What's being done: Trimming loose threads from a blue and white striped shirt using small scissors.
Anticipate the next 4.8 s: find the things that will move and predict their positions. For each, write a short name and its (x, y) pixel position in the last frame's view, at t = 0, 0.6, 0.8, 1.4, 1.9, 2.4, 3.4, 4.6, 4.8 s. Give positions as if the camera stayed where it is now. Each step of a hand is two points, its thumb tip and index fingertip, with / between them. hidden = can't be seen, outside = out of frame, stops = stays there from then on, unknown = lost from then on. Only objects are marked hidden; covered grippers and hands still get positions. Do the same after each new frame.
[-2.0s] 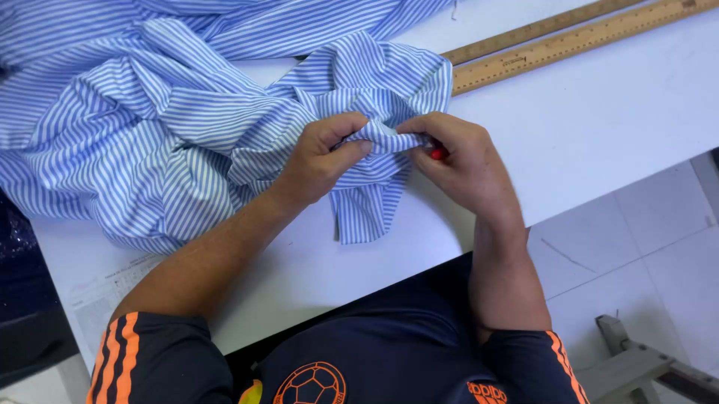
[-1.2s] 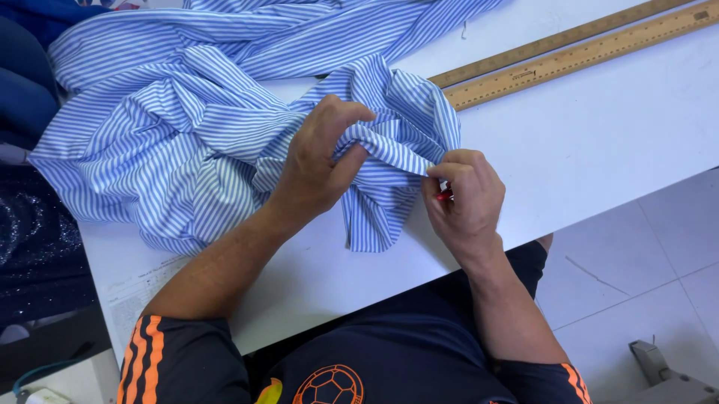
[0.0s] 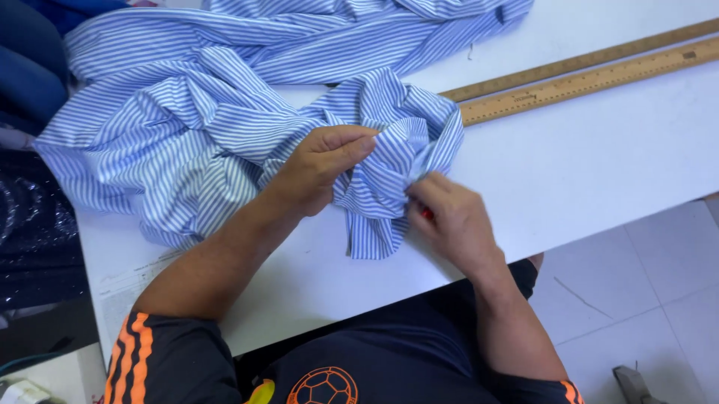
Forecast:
small red-handled scissors: (426, 212) (475, 169) (482, 177) (447, 221) (453, 193) (427, 206) (423, 200) (430, 198) (430, 196)
left hand: (368, 140)/(389, 139) (386, 180)/(399, 175) (388, 174)/(404, 177) (393, 194)/(415, 189) (389, 186)/(415, 179) (385, 182)/(411, 183) (378, 178)/(401, 181) (368, 185)/(401, 177) (369, 188)/(401, 179)
right hand: (407, 206)/(406, 196) (434, 165)/(438, 137) (444, 165)/(448, 144) (429, 185)/(418, 179) (441, 194)/(441, 163) (413, 211)/(417, 184) (411, 204)/(412, 179) (414, 200)/(418, 176) (415, 198)/(417, 175)

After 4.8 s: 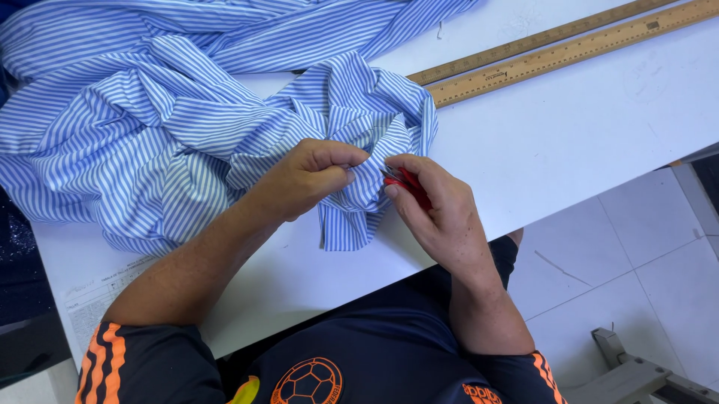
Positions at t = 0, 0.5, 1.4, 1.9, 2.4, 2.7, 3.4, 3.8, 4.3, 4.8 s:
left hand: (342, 177)/(374, 166) (348, 174)/(375, 159) (360, 175)/(388, 162) (357, 175)/(383, 161) (349, 172)/(377, 156) (349, 174)/(377, 157) (353, 174)/(382, 157) (353, 176)/(382, 159) stops
right hand: (388, 184)/(388, 161) (392, 184)/(393, 161) (387, 182)/(390, 159) (386, 182)/(391, 142) (388, 188)/(391, 148) (388, 187)/(391, 149) (389, 187)/(390, 147) (389, 185)/(390, 145) (388, 185)/(389, 147) (390, 178)/(385, 148)

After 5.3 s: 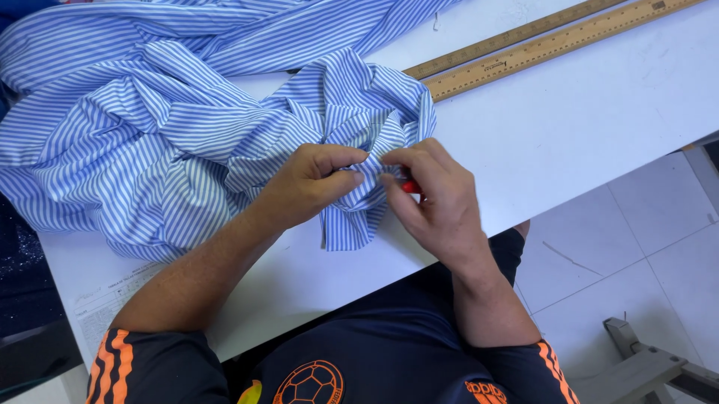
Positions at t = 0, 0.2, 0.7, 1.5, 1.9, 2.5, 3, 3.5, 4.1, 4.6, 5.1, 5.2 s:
blue and white striped shirt: (216, 139) (213, 141) (211, 140) (209, 142) (226, 143) (223, 155) (214, 144) (211, 147) (205, 147) (210, 145) stops
small red-handled scissors: (410, 186) (403, 180) outside (396, 121) (494, 71) (493, 77) (487, 120) (412, 182) (374, 182) stops
left hand: (356, 175)/(386, 156) (355, 174)/(384, 158) (353, 172)/(349, 183) (330, 168)/(361, 147) (262, 61)/(287, 47) (282, 94)/(282, 105) (318, 156)/(324, 163) (337, 153)/(340, 167) (335, 155)/(351, 162) (335, 154)/(353, 161) (343, 170)/(357, 163) (344, 169)/(357, 163)
right hand: (383, 171)/(383, 160) (383, 163)/(377, 163) (528, 7)/(527, 13) (373, 143)/(346, 129) (437, 97)/(441, 101) (451, 86)/(451, 93) (453, 115)/(449, 116) (393, 189)/(405, 158) (357, 189)/(363, 158) stops

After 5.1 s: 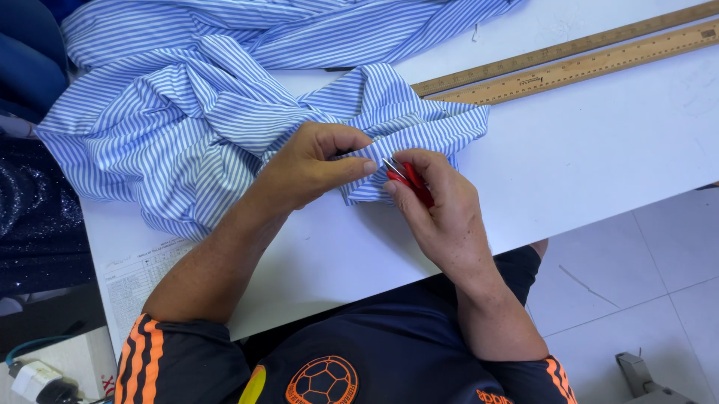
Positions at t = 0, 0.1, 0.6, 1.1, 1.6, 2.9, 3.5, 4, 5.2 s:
small red-handled scissors: (406, 177) (405, 177) (420, 179) (413, 182) (412, 181) (417, 183) (407, 190) (423, 187) (419, 183)
right hand: (390, 182)/(400, 154) (390, 183)/(400, 154) (402, 180)/(417, 151) (393, 185)/(403, 159) (394, 184)/(404, 157) (399, 184)/(407, 160) (392, 190)/(401, 161) (410, 187)/(425, 156) (400, 186)/(409, 162)

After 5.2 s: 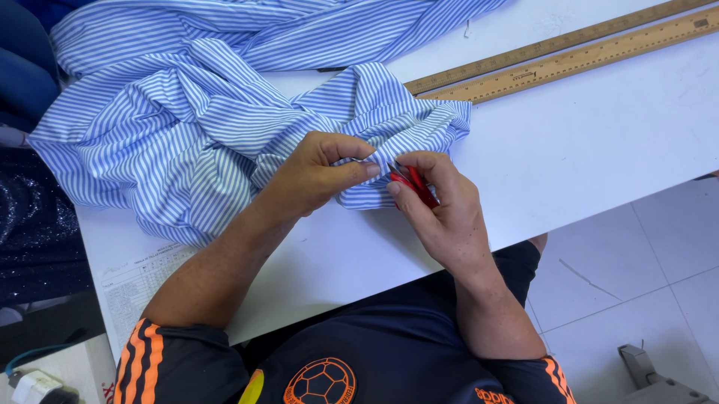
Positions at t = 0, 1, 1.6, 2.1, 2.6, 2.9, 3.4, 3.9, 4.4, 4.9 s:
small red-handled scissors: (412, 182) (421, 194) (415, 184) (413, 184) (413, 183) (405, 185) (428, 185) (418, 185) (416, 185) (410, 180)
left hand: (377, 169)/(395, 162) (377, 167)/(393, 168) (369, 171)/(390, 165) (368, 172)/(391, 166) (369, 172)/(389, 166) (370, 175)/(385, 176) (366, 169)/(389, 167) (365, 172)/(397, 158) (368, 173)/(398, 160) (367, 171)/(392, 168)
right hand: (393, 185)/(401, 161) (408, 185)/(416, 153) (398, 188)/(405, 161) (394, 189)/(400, 164) (394, 187)/(403, 162) (393, 185)/(400, 155) (416, 185)/(426, 152) (402, 188)/(408, 162) (398, 188)/(405, 163) (399, 180)/(411, 151)

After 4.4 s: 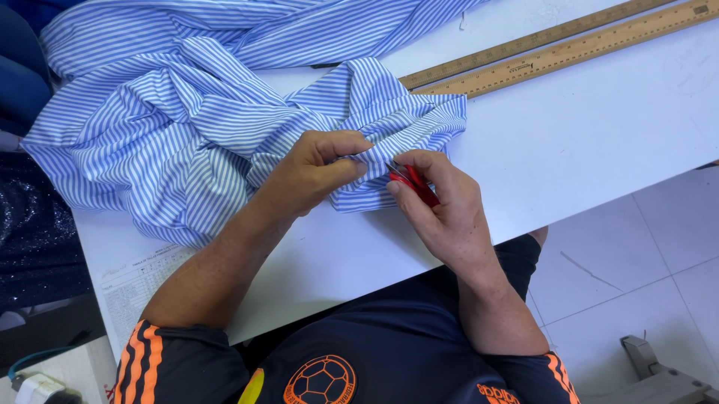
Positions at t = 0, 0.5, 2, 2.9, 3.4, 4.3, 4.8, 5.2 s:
blue and white striped shirt: (242, 132) (241, 132) (237, 134) (243, 131) (240, 127) (234, 136) (234, 134) (227, 133)
small red-handled scissors: (411, 181) (405, 176) (427, 145) (552, 18) outside (442, 132) (453, 129) (419, 176)
left hand: (363, 169)/(393, 156) (362, 167)/(387, 163) (351, 171)/(383, 166) (347, 162)/(345, 177) (338, 155)/(354, 154) (321, 146)/(346, 154) (346, 160)/(365, 157) (351, 159)/(351, 166)
right hand: (394, 183)/(400, 158) (395, 175)/(406, 146) (394, 145)/(377, 145) outside/(557, 9) outside (401, 143)/(398, 139) (418, 128)/(425, 101) (398, 181)/(414, 151)

